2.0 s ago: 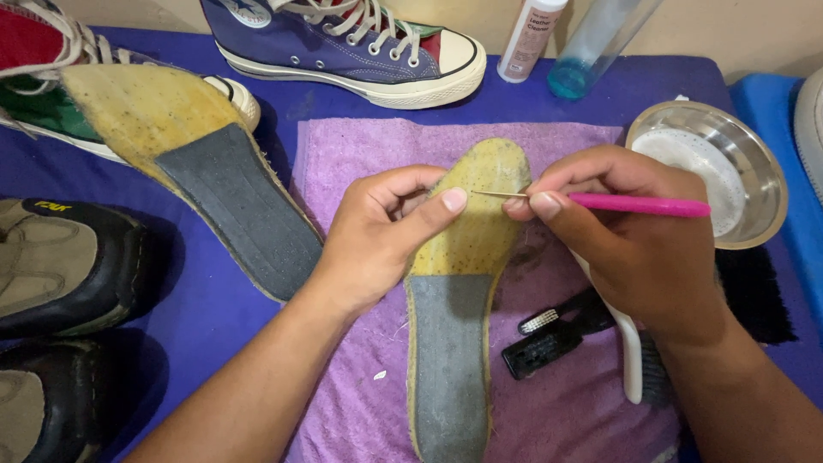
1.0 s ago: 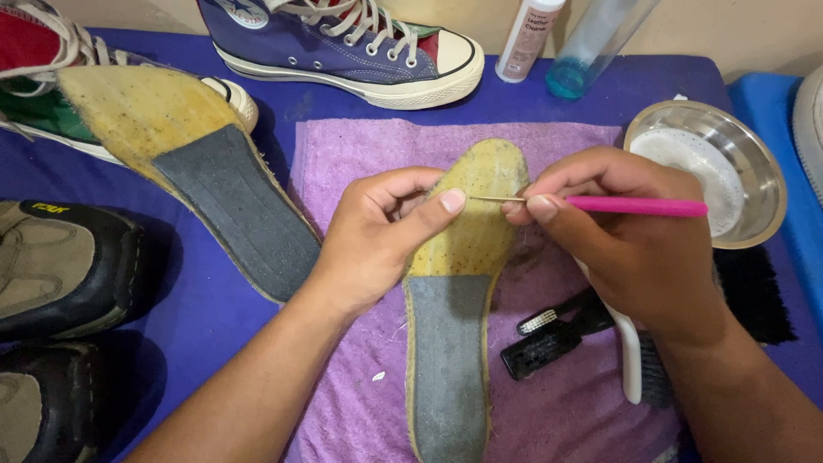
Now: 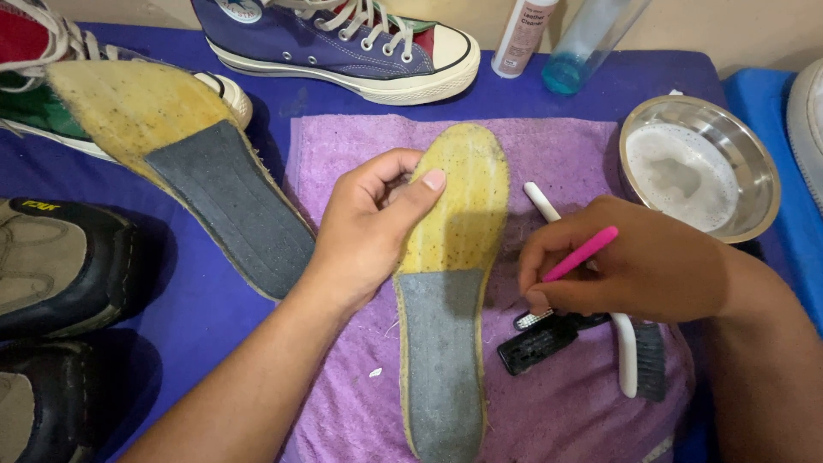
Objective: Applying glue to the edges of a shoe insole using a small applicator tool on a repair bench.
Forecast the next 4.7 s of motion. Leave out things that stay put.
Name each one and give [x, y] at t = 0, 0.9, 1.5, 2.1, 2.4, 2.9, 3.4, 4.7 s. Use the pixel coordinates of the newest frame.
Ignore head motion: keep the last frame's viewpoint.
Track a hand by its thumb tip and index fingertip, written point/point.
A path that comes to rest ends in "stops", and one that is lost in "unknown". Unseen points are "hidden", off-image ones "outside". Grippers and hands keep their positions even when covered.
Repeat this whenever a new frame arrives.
pink-handled metal pick tool: [566, 266] [617, 226] [603, 190] stops
left hand: [440, 176]/[444, 189] [443, 178]/[445, 190] [454, 194]/[466, 169] [457, 198]/[469, 179] stops
right hand: [526, 306]/[534, 311] [554, 248]/[551, 254] [535, 181]/[544, 182] [531, 179]/[537, 183] stops

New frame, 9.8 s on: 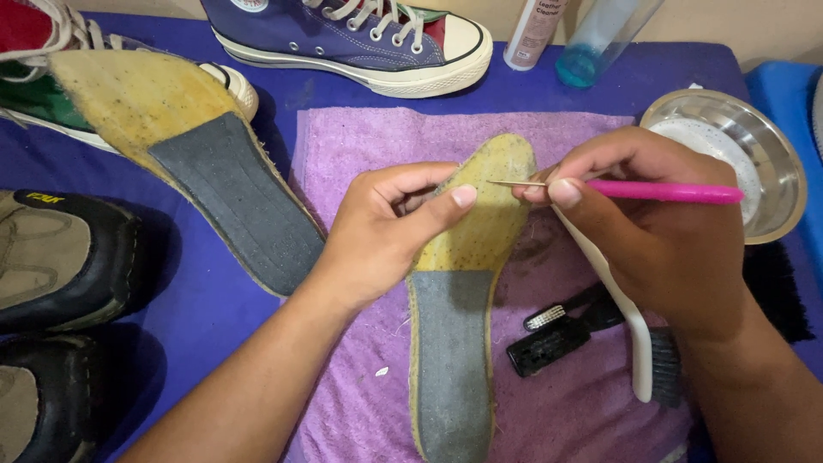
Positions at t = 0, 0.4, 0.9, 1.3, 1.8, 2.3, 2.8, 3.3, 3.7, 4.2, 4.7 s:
pink-handled metal pick tool: [621, 189] [686, 171] [681, 136] [663, 142] [637, 159] [629, 165] [629, 166] [630, 164] [631, 168] stops
left hand: [470, 195]/[486, 179] [463, 190]/[471, 178] [452, 181]/[464, 159] [450, 182]/[460, 171] [467, 195]/[456, 167] [471, 199]/[450, 171] [472, 199]/[452, 168] [472, 200]/[451, 171] [471, 201]/[451, 171] [473, 200]/[453, 170] [466, 186]/[452, 155]
right hand: [548, 180]/[554, 181] [632, 145]/[615, 160] [609, 126]/[598, 138] [602, 132]/[577, 160] [566, 164]/[559, 175] [551, 166]/[546, 181] [552, 170]/[547, 181] [553, 167]/[547, 180] [550, 171]/[547, 184] [553, 171]/[552, 180] [556, 174]/[553, 184]

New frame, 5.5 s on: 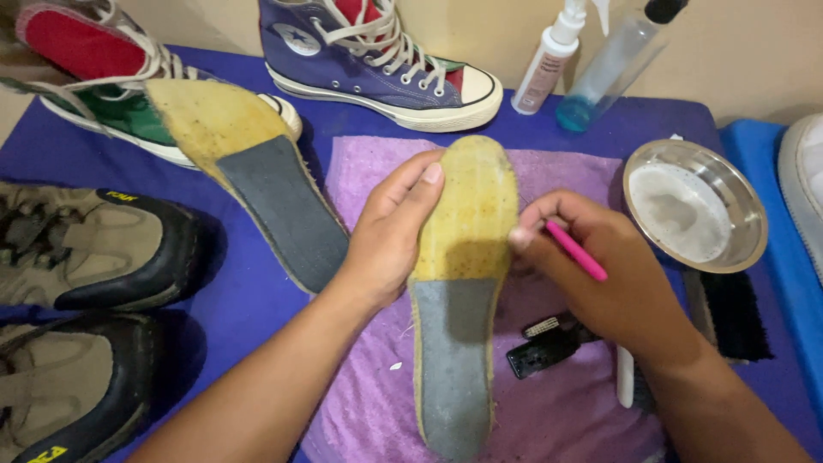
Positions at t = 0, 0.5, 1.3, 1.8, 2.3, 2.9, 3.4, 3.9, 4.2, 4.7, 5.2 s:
yellow and gray insole: [457, 289] [510, 231] [492, 235] stops
pink-handled metal pick tool: [563, 239] [624, 207] [703, 219] [631, 214] [630, 216] [631, 216] [629, 254] [617, 267] [606, 289] [599, 300] [618, 265]
left hand: [438, 169]/[465, 161] [495, 264]/[517, 227] [491, 282]/[504, 240] [493, 279]/[506, 245] [493, 282]/[488, 271] [494, 284]/[504, 259] [492, 285]/[486, 272] [495, 285]/[497, 268] [492, 285]/[504, 260] [493, 284]/[507, 258] [481, 246]/[438, 268]
right hand: [517, 234]/[520, 239] [580, 190]/[583, 169] [682, 181]/[611, 163] [585, 207]/[569, 215] [588, 208]/[576, 226] [585, 211]/[575, 228] [573, 249]/[551, 252] [559, 264]/[545, 262] [545, 282]/[536, 270] [540, 285]/[533, 269] [570, 254]/[563, 236]

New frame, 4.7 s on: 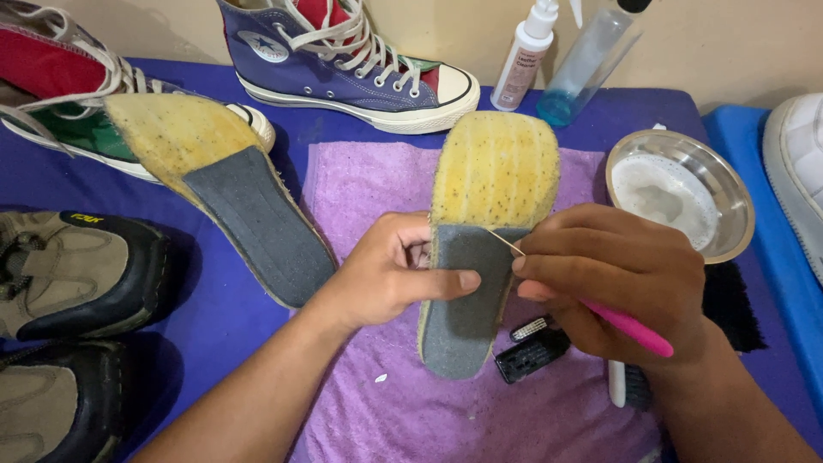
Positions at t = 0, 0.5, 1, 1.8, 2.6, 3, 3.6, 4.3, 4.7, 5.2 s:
pink-handled metal pick tool: [583, 298] [602, 262] [576, 233] [576, 230] [571, 236] [578, 232] [583, 224] [593, 217] [632, 193] [543, 195]
left hand: [477, 283]/[491, 256] [464, 245]/[421, 269] [471, 241]/[468, 228] [473, 243]/[468, 240] [486, 261]/[447, 256] [484, 260]/[458, 251] [483, 258]/[459, 252] [482, 256]/[455, 253] [468, 238]/[460, 193] [462, 220]/[435, 213]
right hand: [522, 285]/[516, 268] [552, 252]/[546, 233] [516, 230]/[517, 223] [516, 228]/[516, 221] [510, 232]/[508, 227] [518, 229]/[518, 224] [523, 218]/[522, 217] [533, 210]/[528, 209] [602, 157]/[580, 150] [519, 217]/[534, 166]

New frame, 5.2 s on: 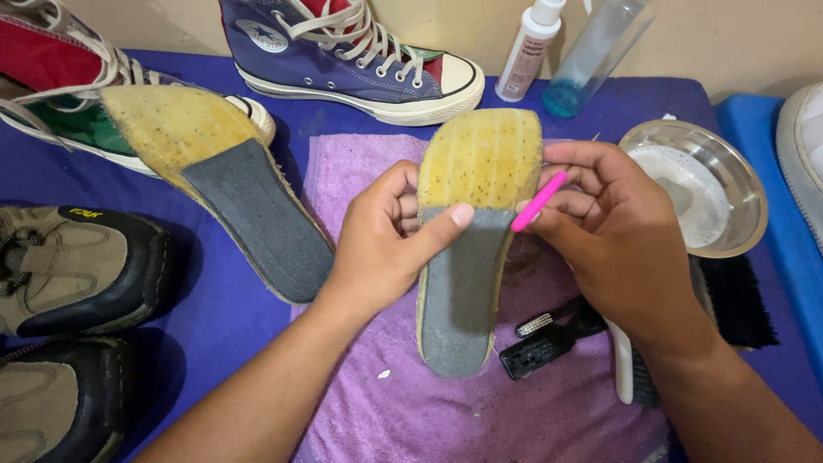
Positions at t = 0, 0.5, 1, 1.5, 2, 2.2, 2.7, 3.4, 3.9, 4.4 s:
pink-handled metal pick tool: [552, 188] [567, 194] [526, 225] [675, 197] [534, 250] [529, 255] [528, 246] [535, 241] [536, 245] [727, 174]
left hand: [467, 214]/[440, 207] [471, 225]/[457, 203] [457, 206]/[428, 205] [463, 213]/[431, 203] [459, 216]/[438, 198] [461, 217]/[440, 199] [467, 222]/[439, 202] [470, 222]/[435, 207] [470, 224]/[438, 207] [437, 196]/[455, 191]
right hand: [527, 210]/[542, 157] [529, 203]/[555, 172] [479, 264]/[516, 203] [618, 172]/[554, 170] [490, 293]/[500, 260] [485, 297]/[496, 264] [481, 287]/[495, 295] [486, 274]/[505, 275] [489, 277]/[498, 248] [700, 137]/[656, 142]

